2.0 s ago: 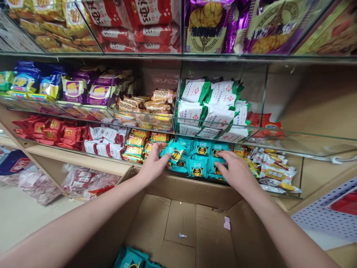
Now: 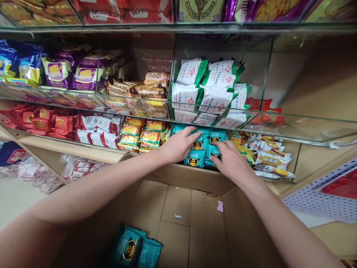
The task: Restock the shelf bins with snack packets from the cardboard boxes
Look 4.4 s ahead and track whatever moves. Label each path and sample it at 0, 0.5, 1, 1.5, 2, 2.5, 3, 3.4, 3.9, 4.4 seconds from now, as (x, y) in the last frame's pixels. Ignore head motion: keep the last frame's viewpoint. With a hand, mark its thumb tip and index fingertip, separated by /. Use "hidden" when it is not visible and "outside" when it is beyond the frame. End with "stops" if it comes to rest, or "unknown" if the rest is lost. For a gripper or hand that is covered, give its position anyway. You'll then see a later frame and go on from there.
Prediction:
teal snack packet: (150, 253) (150, 250) (166, 245) (185, 174) (184, 178) (183, 173) (184, 163) (168, 143) (180, 157) (170, 143)
left hand: (193, 144)/(201, 133) (153, 250)/(159, 238) (164, 258)/(164, 247) (190, 172)/(183, 166) (183, 161)/(178, 173) (182, 157)/(179, 167) (183, 165)/(181, 148) (173, 152)/(167, 131) (177, 160)/(179, 136) (171, 144)/(164, 138)
right hand: (213, 154)/(214, 143) (190, 165)/(187, 167) (173, 189)/(175, 193) (188, 159)/(190, 169) (186, 161)/(197, 174) (183, 170)/(188, 169) (193, 168)/(187, 156) (195, 157)/(194, 145) (187, 164)/(187, 150) (201, 153)/(201, 146)

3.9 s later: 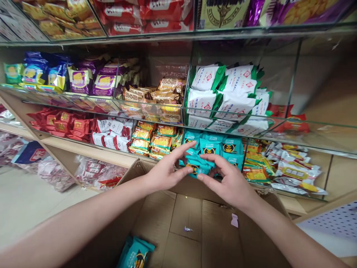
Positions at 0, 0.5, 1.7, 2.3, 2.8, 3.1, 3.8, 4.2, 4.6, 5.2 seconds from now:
teal snack packet: (197, 165) (183, 148) (190, 157) (190, 157) (189, 158) (190, 158) (191, 155) (190, 154) (191, 155) hidden
teal snack packet: hidden hidden hidden hidden hidden (210, 153) (208, 158) (209, 158) (214, 161) (208, 162)
left hand: (192, 167)/(194, 142) (184, 149)/(176, 143) (193, 167)/(192, 152) (192, 171)/(192, 151) (191, 170)/(192, 151) (188, 170)/(187, 156) (189, 153)/(194, 146) (188, 156)/(192, 147) (192, 158)/(194, 145) (207, 173)/(205, 149)
right hand: (202, 172)/(202, 156) (216, 160)/(215, 152) (212, 167)/(213, 154) (212, 166)/(216, 161) (213, 163)/(217, 162) (213, 164)/(218, 162) (212, 170)/(217, 167) (212, 172)/(218, 170) (218, 162)/(224, 158) (218, 161)/(226, 155)

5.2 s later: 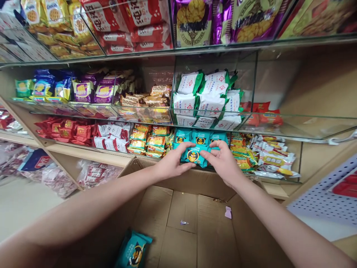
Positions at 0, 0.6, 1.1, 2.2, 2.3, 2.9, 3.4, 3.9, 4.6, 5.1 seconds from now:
teal snack packet: (195, 155) (191, 151) (186, 134) hidden hidden hidden hidden hidden hidden hidden
left hand: (194, 164)/(192, 144) (194, 159)/(193, 143) (192, 137)/(187, 128) (197, 139)/(198, 127) (200, 144)/(197, 129) (199, 144)/(193, 127) (200, 137)/(192, 128) (196, 141)/(192, 129) (183, 157)/(188, 137) (195, 159)/(199, 145)
right hand: (202, 152)/(210, 148) (197, 161)/(200, 147) (199, 159)/(196, 162) (198, 159)/(197, 161) (198, 158)/(197, 162) (198, 159)/(197, 164) (198, 160)/(197, 165) (198, 160)/(196, 166) (212, 161)/(210, 151) (211, 160)/(210, 149)

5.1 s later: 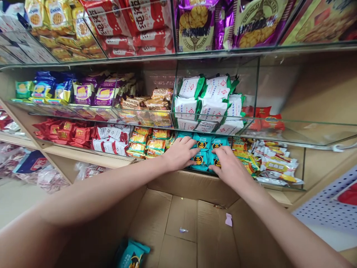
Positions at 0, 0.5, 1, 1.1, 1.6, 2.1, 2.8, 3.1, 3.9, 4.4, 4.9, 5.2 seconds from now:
teal snack packet: (200, 159) (200, 158) (204, 158) (203, 156) (208, 143) (210, 140) (214, 141) hidden hidden hidden hidden hidden
left hand: (195, 163)/(200, 149) (198, 163)/(198, 153) (199, 156)/(200, 153) (200, 153)/(200, 149) (204, 148)/(206, 138) (201, 145)/(209, 140) (207, 143)/(214, 133) (208, 146)/(218, 135) (210, 148)/(214, 132) (211, 148)/(217, 133) (213, 138)/(214, 126) (223, 136)/(218, 124)
right hand: (212, 165)/(211, 154) (210, 163)/(211, 155) (210, 161)/(212, 158) (210, 160)/(210, 157) (213, 153)/(207, 140) (211, 154)/(213, 138) (211, 160)/(209, 154) (210, 161)/(208, 154) (209, 162)/(208, 152) (209, 162)/(209, 152) (211, 160)/(215, 139) (211, 160)/(215, 138)

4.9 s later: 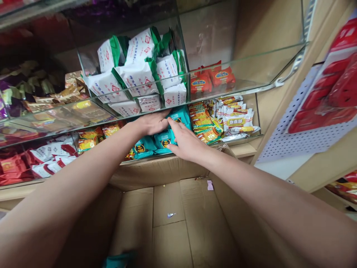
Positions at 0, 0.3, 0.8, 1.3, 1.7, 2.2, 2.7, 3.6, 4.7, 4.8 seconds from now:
teal snack packet: hidden hidden hidden hidden hidden (178, 141) (178, 133) (171, 121) (181, 120) (181, 119)
left hand: (169, 119)/(169, 105) (177, 113)/(172, 102) (179, 113)/(173, 98) (173, 122)/(166, 114) (155, 144)/(158, 133) (154, 145)/(155, 128) (152, 139)/(158, 125) (168, 125)/(164, 114) (175, 129)/(178, 111) (174, 128)/(179, 111)
right hand: (169, 145)/(168, 120) (169, 145)/(167, 119) (168, 145)/(167, 123) (172, 145)/(168, 134) (172, 146)/(168, 136) (175, 143)/(181, 136) (174, 131)/(178, 125) (178, 142)/(177, 134) stops

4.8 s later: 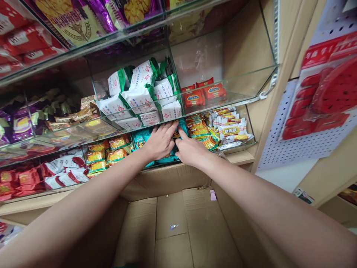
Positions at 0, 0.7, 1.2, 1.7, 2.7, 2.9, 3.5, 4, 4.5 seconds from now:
teal snack packet: hidden hidden hidden hidden hidden (176, 148) (172, 143) (184, 147) (183, 148)
left hand: (173, 139)/(178, 123) (176, 134)/(177, 122) (176, 131)/(177, 125) (179, 128)/(179, 125) (160, 143)/(172, 137) (149, 153)/(155, 147) (145, 168)/(144, 159) (136, 176)/(146, 163) (136, 164)/(142, 154)
right hand: (177, 152)/(177, 146) (178, 152)/(178, 145) (177, 156)/(177, 147) (176, 157)/(176, 147) (176, 156)/(176, 145) (175, 154)/(173, 143) (173, 141)/(174, 136) (188, 140)/(189, 138) (181, 148)/(187, 138)

